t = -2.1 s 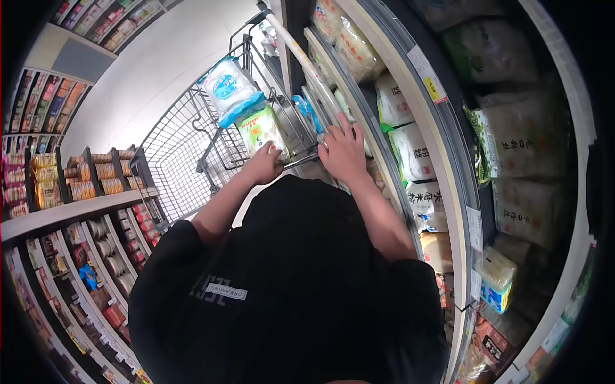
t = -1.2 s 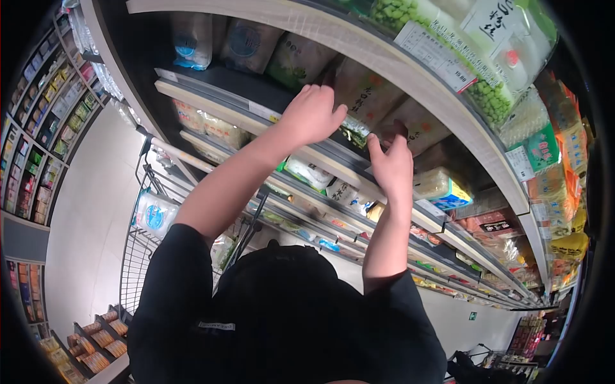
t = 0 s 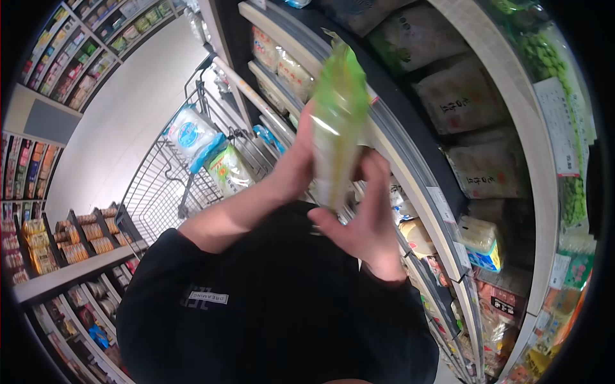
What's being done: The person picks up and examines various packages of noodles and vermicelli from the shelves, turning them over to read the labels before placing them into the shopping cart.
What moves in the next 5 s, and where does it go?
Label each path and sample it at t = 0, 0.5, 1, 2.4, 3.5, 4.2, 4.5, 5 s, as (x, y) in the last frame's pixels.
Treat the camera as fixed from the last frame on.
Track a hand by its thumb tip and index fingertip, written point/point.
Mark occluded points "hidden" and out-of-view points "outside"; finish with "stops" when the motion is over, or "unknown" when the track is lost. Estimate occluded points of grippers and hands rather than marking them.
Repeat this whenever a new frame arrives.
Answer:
green and white vermicelli pack: (338, 125) (220, 146) (185, 168) (157, 168) (166, 172) (205, 171) stops
left hand: (327, 136)/(332, 101) (211, 129)/(254, 113) (177, 155)/(207, 134) (158, 157)/(185, 138) (169, 157)/(189, 148) (218, 186)/(211, 170) (222, 191)/(214, 168) (222, 197)/(214, 173)
right hand: (314, 210)/(353, 152) (263, 195)/(245, 174) (234, 206)/(220, 188) (186, 185)/(172, 157) (188, 181)/(185, 153) (221, 167)/(225, 160) (219, 167)/(226, 154) (226, 170)/(230, 145)

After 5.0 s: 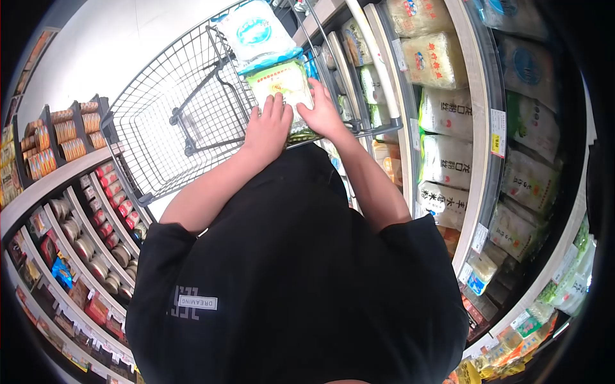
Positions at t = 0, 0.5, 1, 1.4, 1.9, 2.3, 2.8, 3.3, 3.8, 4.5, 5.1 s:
green and white vermicelli pack: (285, 98) (279, 96) (277, 97) (276, 97) (274, 97) (284, 121) stops
pale yellow noodle pack with red lettering: (431, 60) (431, 60) (431, 60) (431, 60) (431, 59) (434, 61) (426, 80) (313, 70) (272, 54) (266, 60) (256, 71)
left hand: (280, 136)/(286, 105) (284, 124)/(288, 105) (290, 124)/(302, 101) (286, 125)/(303, 100) (292, 128)/(306, 103) (401, 61)/(411, 32) (407, 82)/(420, 44) (322, 83)/(279, 38) (267, 64)/(233, 46) (257, 95)/(236, 69) (252, 123)/(251, 132)
right hand: (298, 105)/(312, 79) (311, 130)/(306, 99) (312, 125)/(306, 100) (424, 82)/(455, 91) (422, 72)/(449, 80) (424, 73)/(460, 78) (408, 91)/(464, 92) (337, 43)/(350, 33) (262, 34)/(275, 25) (271, 28)/(281, 26) (372, 95)/(387, 79)

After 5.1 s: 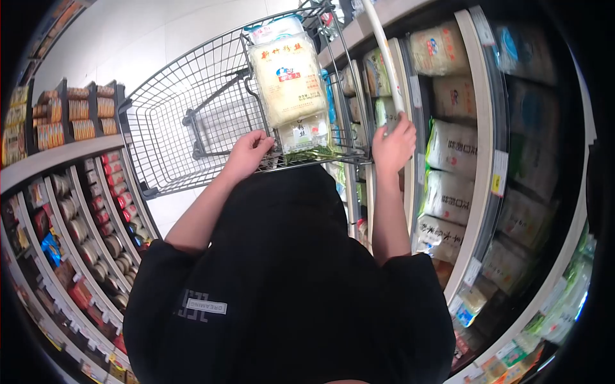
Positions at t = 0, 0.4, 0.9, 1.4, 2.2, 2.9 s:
wire shopping cart: (238, 104) (244, 114) (251, 139) (278, 173) (273, 202) (273, 202)
left hand: (271, 139)/(269, 147) (277, 148)/(274, 158) (279, 178)/(279, 183) (282, 203)/(284, 202) (378, 267)/(385, 260) (433, 254)/(447, 233)
right hand: (387, 128)/(402, 114) (390, 140)/(408, 127) (398, 171)/(411, 161) (393, 207)/(408, 197) (430, 254)/(421, 258) (434, 253)/(431, 247)

